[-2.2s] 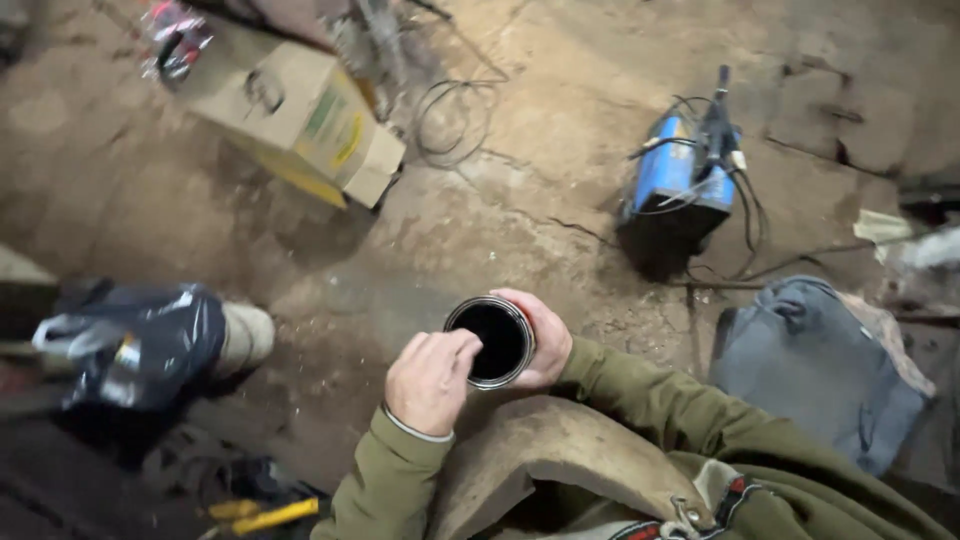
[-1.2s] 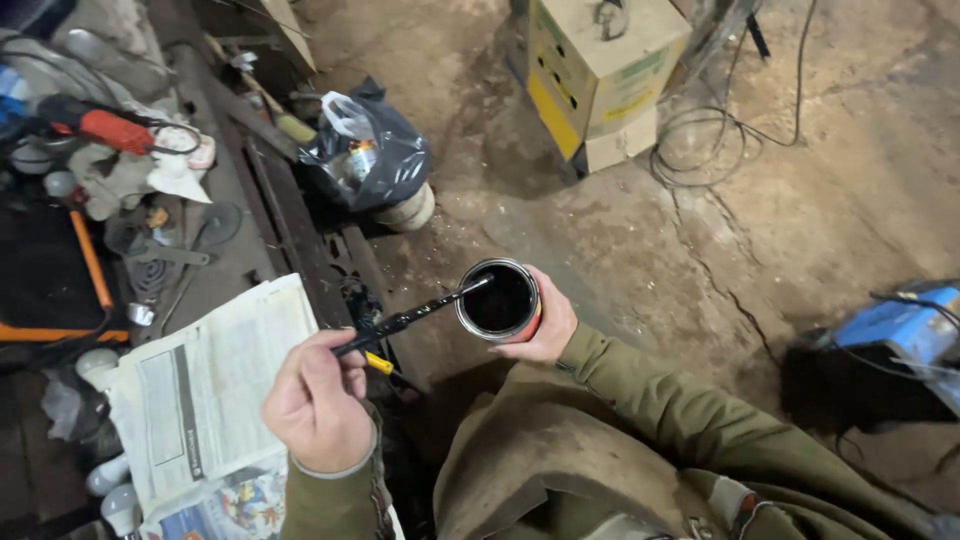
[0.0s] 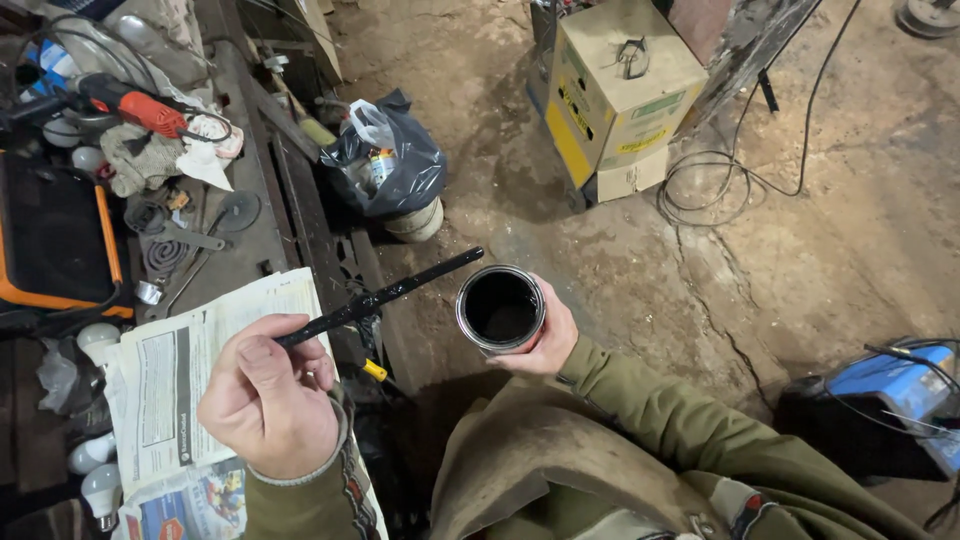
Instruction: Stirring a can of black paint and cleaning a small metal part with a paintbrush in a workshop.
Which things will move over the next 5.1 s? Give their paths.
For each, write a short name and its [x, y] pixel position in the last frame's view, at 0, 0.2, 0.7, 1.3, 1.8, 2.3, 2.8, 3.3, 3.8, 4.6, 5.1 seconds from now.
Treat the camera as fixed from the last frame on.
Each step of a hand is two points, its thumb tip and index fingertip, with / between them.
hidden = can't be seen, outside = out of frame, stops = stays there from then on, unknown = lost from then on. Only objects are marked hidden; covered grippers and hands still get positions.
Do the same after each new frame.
open can of black paint: [501, 309] [502, 309] [491, 329] [485, 348] [484, 406] [458, 515] outside stops
thin paint-coated stirring stick: [375, 299] [377, 298] hidden hidden [474, 415] outside hidden hidden hidden hidden outside
left hand: [248, 335]/[296, 320] [253, 333]/[300, 321] [471, 348]/[466, 342] [501, 365]/[484, 351] [478, 415]/[473, 428] outside outside outside outside outside outside
right hand: [494, 362]/[519, 270] [495, 362]/[519, 270] [490, 374]/[502, 282] [507, 393]/[478, 311] [507, 439]/[451, 375] outside/[420, 482] outside outside outside stops

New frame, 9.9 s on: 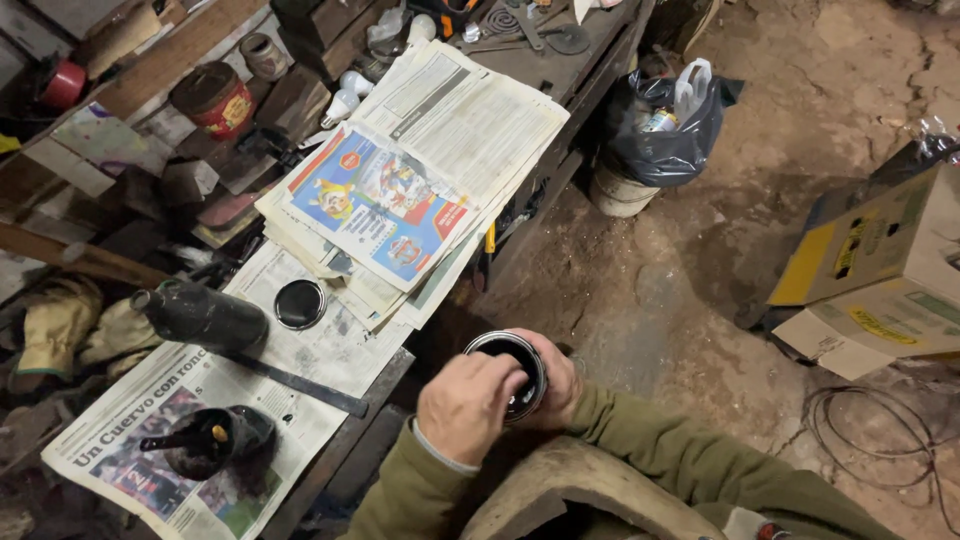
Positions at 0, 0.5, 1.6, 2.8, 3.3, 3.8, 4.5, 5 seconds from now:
left hand: [519, 376]/[508, 371] [524, 383]/[514, 381] [514, 375]/[505, 367] [536, 398]/[527, 387] [524, 388]/[517, 384] [515, 375]/[510, 369] [522, 385]/[518, 376] [520, 377]/[506, 374]

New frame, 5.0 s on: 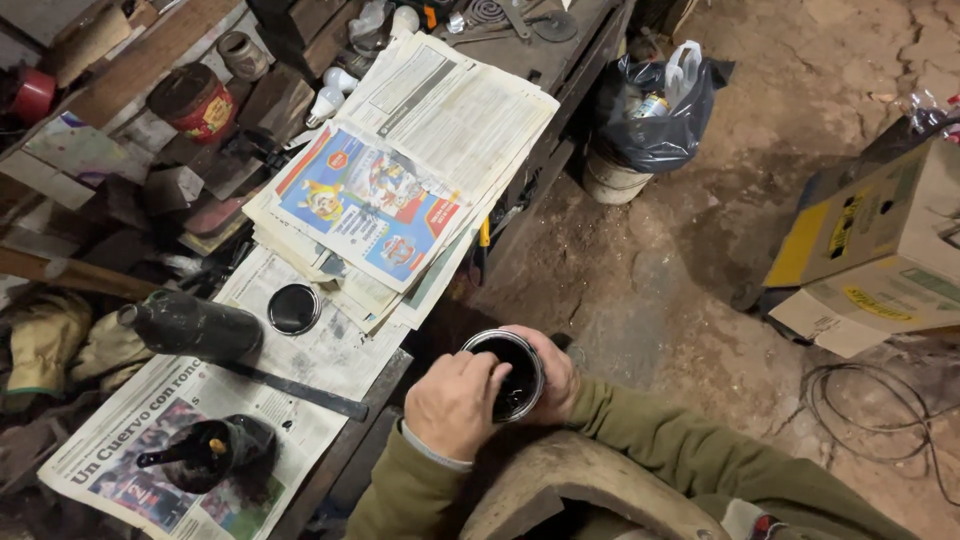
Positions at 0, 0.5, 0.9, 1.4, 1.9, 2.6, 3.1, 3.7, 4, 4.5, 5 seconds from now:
open can of black paint: [501, 375] [498, 371] [502, 367] [517, 350] [561, 352] [545, 342] [596, 347] [620, 345] [626, 338] [636, 332] [635, 341]
thin paint-coated stirring stick: [509, 390] [503, 367] [500, 352] [496, 335] [533, 343] [520, 325] [575, 328] [604, 328] hidden hidden hidden
left hand: [514, 377]/[500, 374] [519, 389]/[514, 378] [513, 381]/[506, 367] [296, 358]/[346, 372] [387, 264]/[397, 266] [403, 287]/[385, 272] [425, 255]/[398, 234] [596, 327]/[590, 310] [646, 363]/[650, 341] [660, 345]/[663, 336] [674, 356]/[678, 346]
right hand: [495, 406]/[509, 331] [494, 400]/[509, 330] [495, 405]/[512, 329] [532, 313]/[495, 327] [574, 337]/[550, 327] [549, 391]/[576, 308] [585, 392]/[630, 313] [607, 369]/[646, 305] [609, 371]/[652, 302] [620, 367]/[672, 301] [623, 379]/[664, 309]

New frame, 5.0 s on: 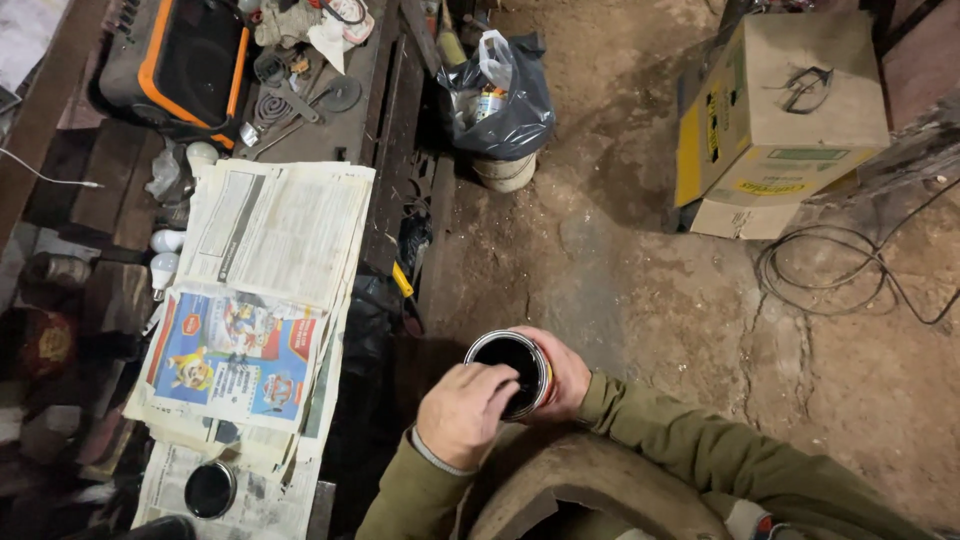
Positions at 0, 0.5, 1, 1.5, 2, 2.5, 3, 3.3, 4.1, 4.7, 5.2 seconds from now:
open can of black paint: [507, 374] [522, 376] [526, 374] [517, 375] stops
right hand: [514, 413]/[518, 332] [527, 417]/[534, 333] [533, 414]/[545, 332] [524, 420]/[528, 333] stops

